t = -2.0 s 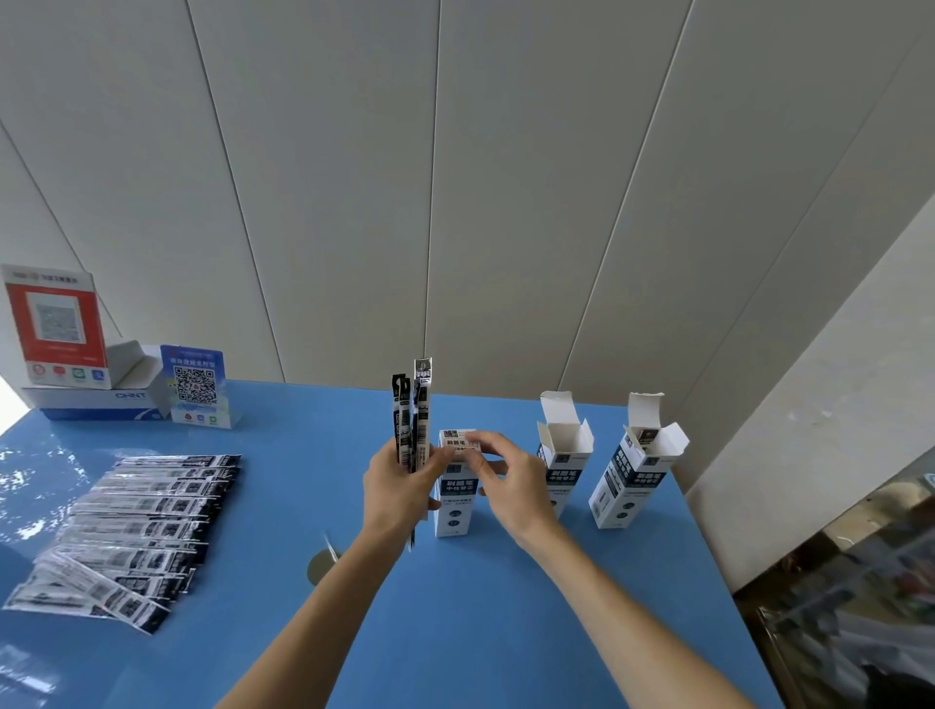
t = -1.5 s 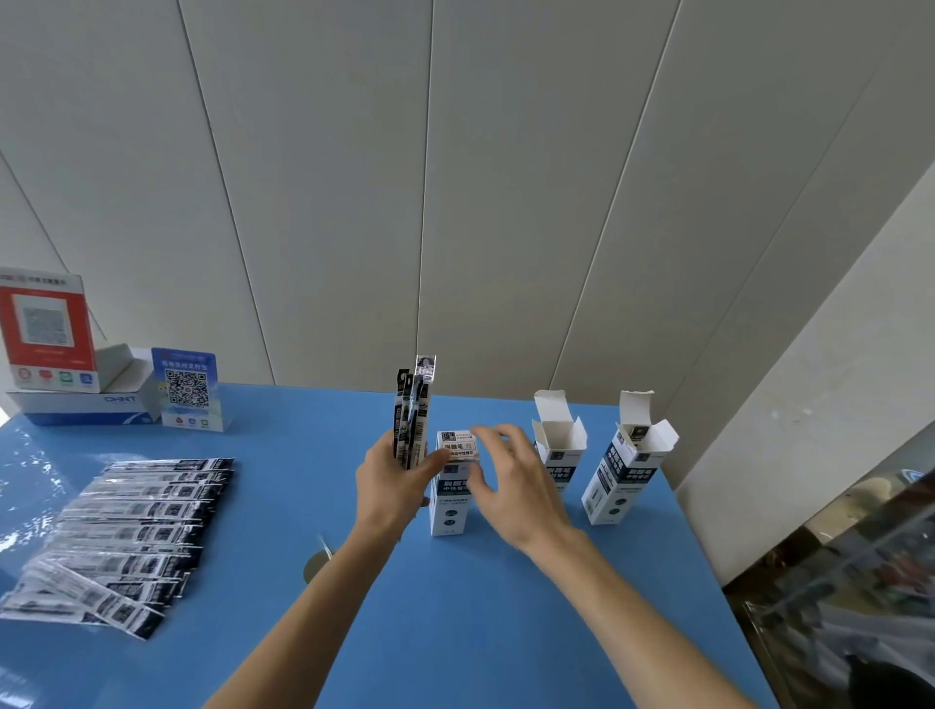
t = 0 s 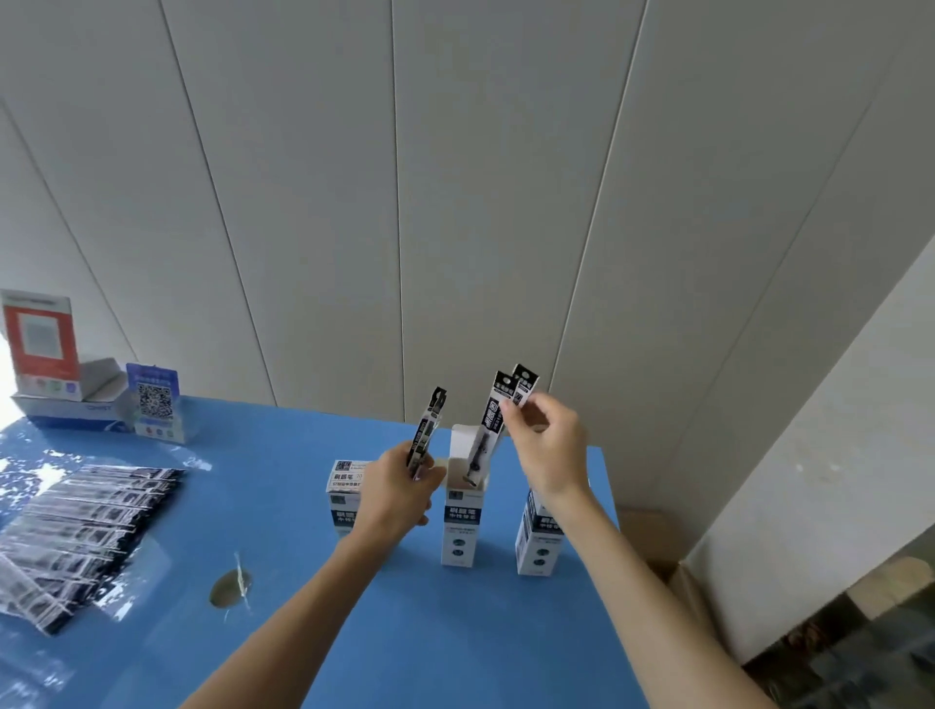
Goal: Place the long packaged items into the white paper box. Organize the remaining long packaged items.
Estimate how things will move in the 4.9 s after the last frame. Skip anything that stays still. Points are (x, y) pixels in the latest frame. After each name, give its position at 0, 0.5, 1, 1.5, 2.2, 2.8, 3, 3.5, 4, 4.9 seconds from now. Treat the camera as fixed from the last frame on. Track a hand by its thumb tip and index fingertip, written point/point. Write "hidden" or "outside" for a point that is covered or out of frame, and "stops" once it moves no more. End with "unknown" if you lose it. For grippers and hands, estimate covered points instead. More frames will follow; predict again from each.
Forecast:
bunch of long black-and-white refill packets: (422, 441) (425, 442) (438, 467) (501, 395) (485, 421) (485, 411) (484, 413) (470, 456) (462, 479) hidden
left hand: (436, 467)/(427, 473) (461, 462)/(451, 469) (481, 493)/(467, 493) (454, 482)/(439, 424) (462, 490)/(451, 444) (459, 489)/(452, 444) (459, 488)/(450, 442) (459, 490)/(449, 446) (450, 501)/(431, 440) outside
right hand: (505, 401)/(519, 434) (459, 423)/(465, 415) (441, 442)/(438, 446) (513, 367)/(512, 364) (494, 388)/(494, 410) (494, 378)/(500, 411) (491, 382)/(496, 412) (464, 441)/(474, 404) (469, 485)/(474, 420) outside

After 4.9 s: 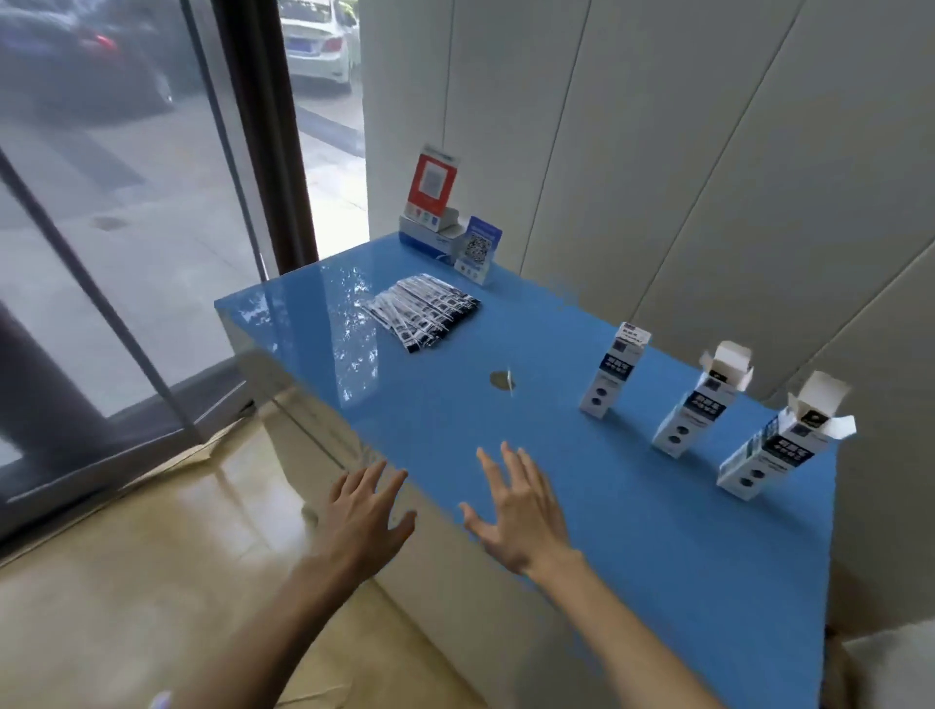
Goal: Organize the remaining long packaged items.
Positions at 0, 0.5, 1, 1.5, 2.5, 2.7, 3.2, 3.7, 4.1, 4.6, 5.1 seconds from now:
bundle of long black-and-white refill packets: (400, 322) (400, 322) (400, 322) (400, 322) (400, 322) (401, 329) (395, 324) (380, 323) (372, 327) (373, 322) (380, 320)
left hand: (417, 514)/(401, 483) (265, 549)/(255, 538) (270, 432)/(263, 430) (324, 346)/(331, 327) (396, 333)/(420, 304) (377, 351)/(401, 327) (385, 338)/(398, 324) (383, 324)/(395, 315) (363, 322)/(373, 319) (362, 314)/(380, 313) (372, 311)/(390, 311)
right hand: (462, 500)/(481, 443) (331, 519)/(352, 461) (333, 408)/(352, 377) (375, 366)/(403, 364) (433, 339)/(467, 339) (439, 335)/(469, 332) (442, 328)/(459, 325) (434, 316)/(453, 308) (434, 320)/(451, 313) (426, 322)/(436, 317) (427, 317)/(430, 318)

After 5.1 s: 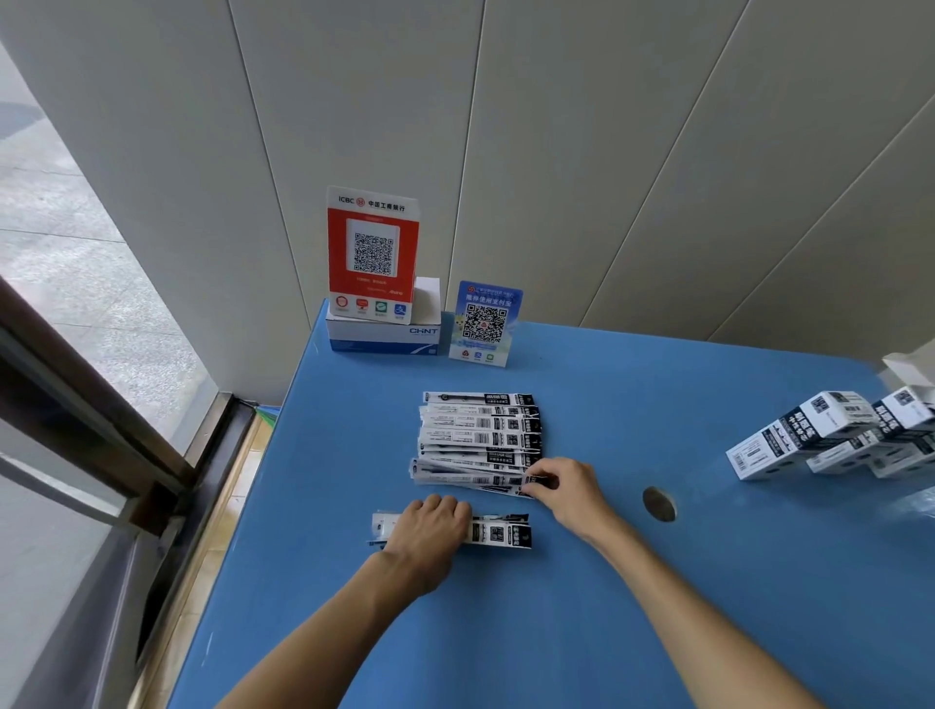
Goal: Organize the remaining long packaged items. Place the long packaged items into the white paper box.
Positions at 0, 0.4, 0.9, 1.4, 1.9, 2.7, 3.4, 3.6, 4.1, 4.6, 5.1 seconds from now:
bundle of long black-and-white refill packets: (451, 529) (450, 531) (531, 561) (747, 672) outside outside (900, 399) (904, 402) outside outside outside
few long black-and-white refill packets: (475, 474) (477, 476) (655, 537) outside outside outside outside outside hidden hidden hidden
left hand: (438, 529)/(458, 507) (430, 542)/(453, 515) (515, 571)/(533, 548) (756, 687)/(750, 686) outside outside outside/(934, 415) outside outside outside outside
right hand: (522, 484)/(523, 481) (534, 488)/(543, 486) (697, 547)/(701, 552) outside outside outside outside outside outside outside outside

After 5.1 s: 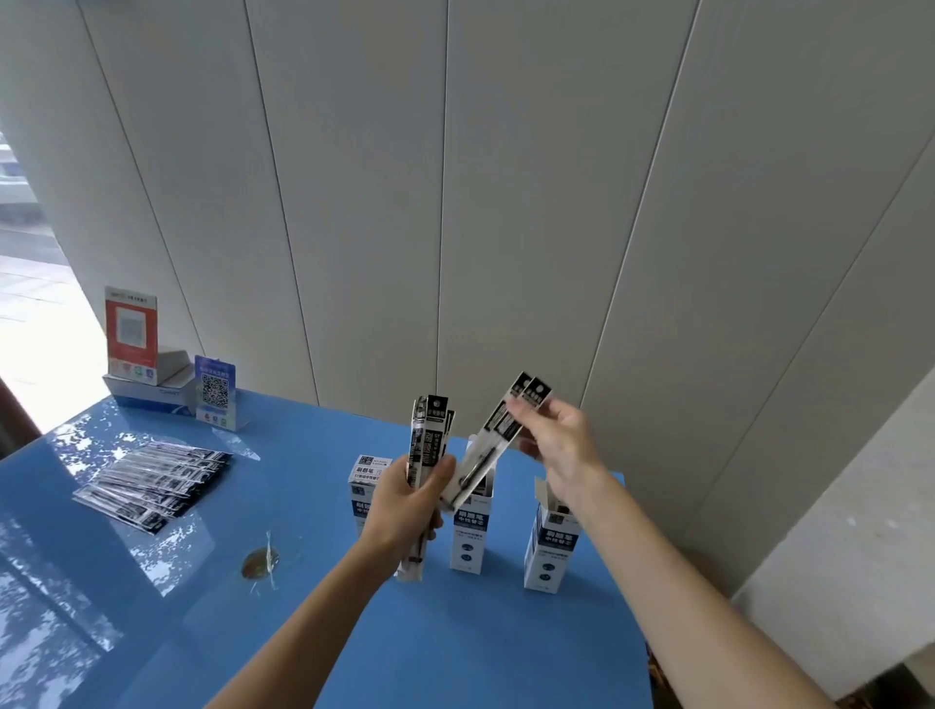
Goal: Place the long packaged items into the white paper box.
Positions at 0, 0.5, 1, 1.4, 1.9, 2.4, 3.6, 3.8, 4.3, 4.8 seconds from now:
pair of long black-and-white refill packets: (495, 439) (506, 407) (499, 428) (496, 421) (499, 415) (492, 435) (477, 474) (475, 476) hidden hidden
left hand: (454, 457)/(442, 484) (445, 476)/(430, 483) (452, 482)/(440, 484) (453, 480)/(441, 484) (455, 481)/(443, 483) (453, 482)/(442, 484) (457, 465)/(436, 476) (455, 468)/(433, 479) (476, 478)/(457, 485) (466, 464)/(469, 484)
right hand: (504, 401)/(511, 403) (512, 376)/(516, 374) (501, 398)/(512, 412) (497, 392)/(513, 406) (506, 385)/(510, 395) (499, 395)/(495, 383) (469, 464)/(481, 444) (472, 473)/(478, 461) (447, 437)/(452, 441) (484, 429)/(488, 444)

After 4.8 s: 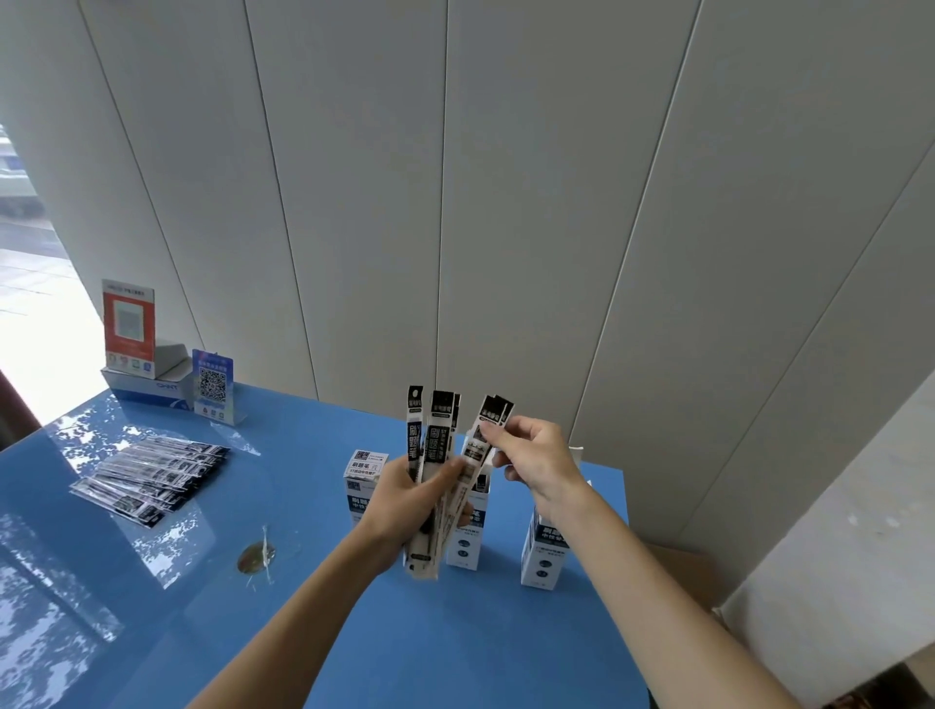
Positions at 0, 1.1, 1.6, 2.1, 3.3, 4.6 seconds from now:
few long black-and-white refill packets: (472, 458) (509, 404) (496, 424) (471, 442) (467, 470) hidden
left hand: (462, 460)/(465, 480) (444, 469)/(429, 485) (442, 472)/(432, 484) (442, 473)/(435, 482) (445, 474)/(437, 484) (465, 463)/(464, 475)
right hand: (480, 424)/(484, 439) (519, 379)/(520, 404) (502, 404)/(526, 431) (476, 423)/(488, 440) (477, 482)/(468, 458) (453, 439)/(461, 445)

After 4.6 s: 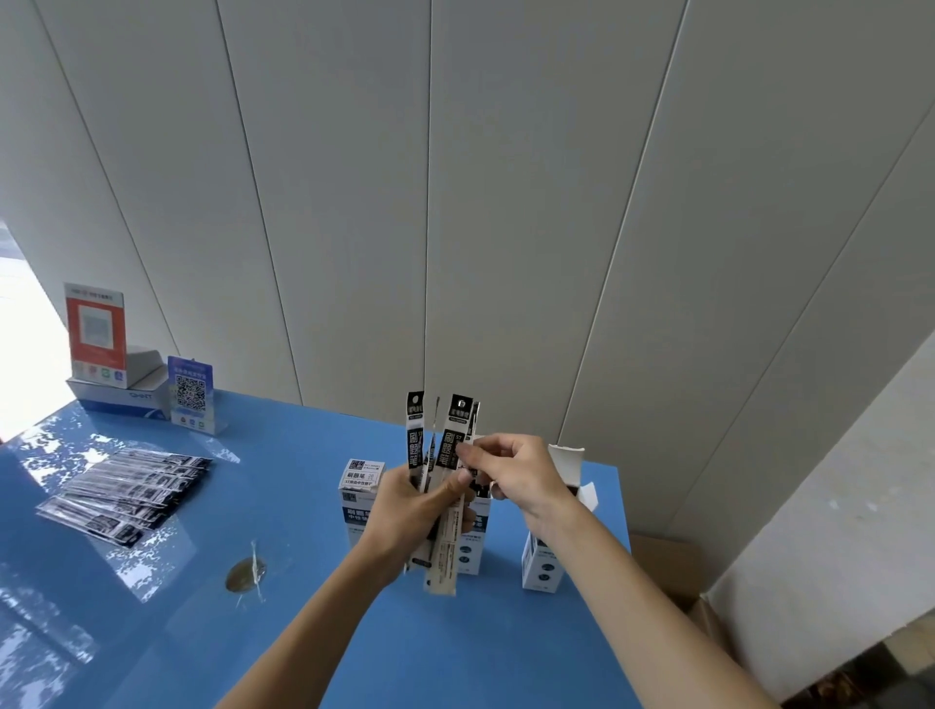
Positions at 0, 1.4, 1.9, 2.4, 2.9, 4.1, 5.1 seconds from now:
bundle of long black-and-white refill packets: (438, 482) (413, 454) (422, 463) stops
few long black-and-white refill packets: hidden (513, 418) (517, 418) (513, 422) (482, 428) (463, 456) (466, 480)
left hand: (468, 471)/(468, 483) (439, 460)/(437, 472) (445, 474)/(439, 479) (448, 477)/(443, 482) (447, 480)/(443, 487) stops
right hand: (455, 447)/(463, 452) (512, 384)/(545, 415) (519, 392)/(560, 421) (512, 394)/(555, 417) (475, 401)/(517, 413) (468, 496)/(466, 476) (472, 480)/(469, 466)

